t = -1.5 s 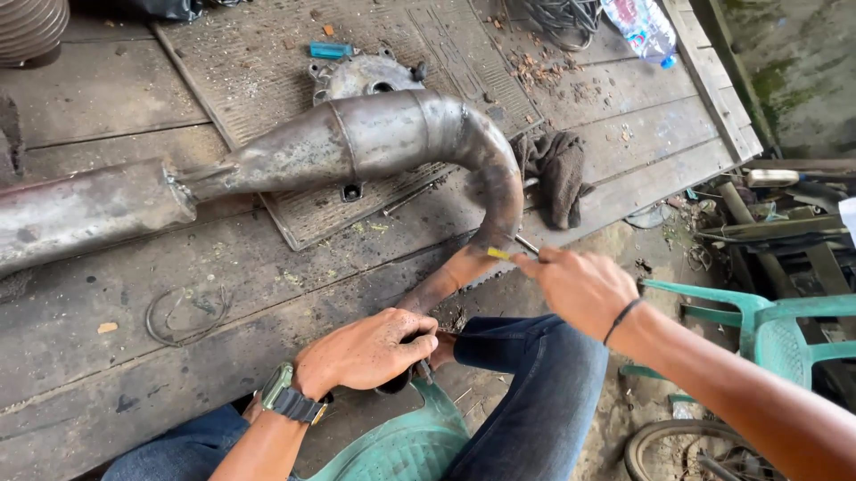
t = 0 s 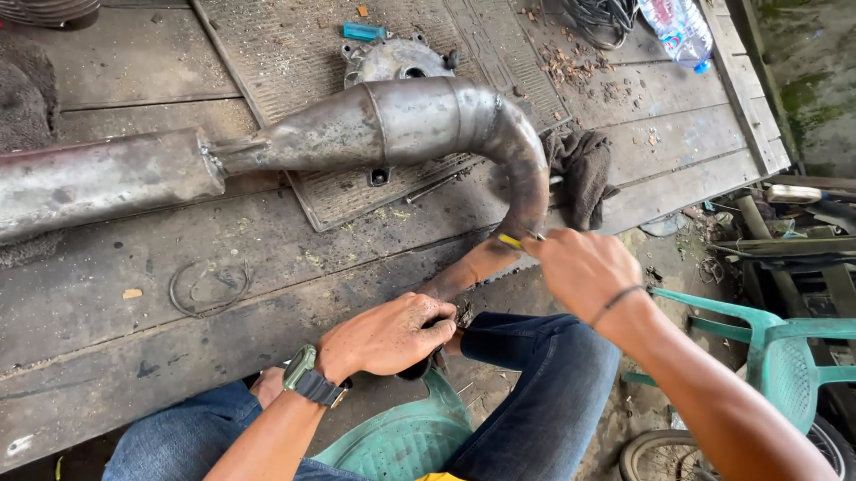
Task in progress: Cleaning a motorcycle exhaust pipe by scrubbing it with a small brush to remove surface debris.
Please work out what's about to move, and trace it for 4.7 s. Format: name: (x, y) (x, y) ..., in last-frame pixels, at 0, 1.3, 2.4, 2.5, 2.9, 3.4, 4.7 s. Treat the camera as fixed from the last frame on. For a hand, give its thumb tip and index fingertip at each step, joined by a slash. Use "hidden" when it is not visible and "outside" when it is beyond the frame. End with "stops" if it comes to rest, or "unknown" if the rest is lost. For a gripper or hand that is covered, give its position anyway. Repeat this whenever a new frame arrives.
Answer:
small yellow-handled wire brush: (516, 243) (538, 250) (555, 222) (551, 240) (552, 228) (552, 182) (560, 195)
left hand: (452, 320)/(456, 343) (462, 325)/(432, 339) (421, 333)/(418, 342) (422, 333)/(418, 343) (420, 333)/(417, 344) (416, 333)/(416, 344) (406, 333)/(403, 337)
right hand: (559, 267)/(536, 265) (532, 270)/(544, 246) (552, 254)/(558, 223) (549, 278)/(554, 245) (554, 272)/(557, 234) (558, 222)/(553, 189) (564, 237)/(561, 200)

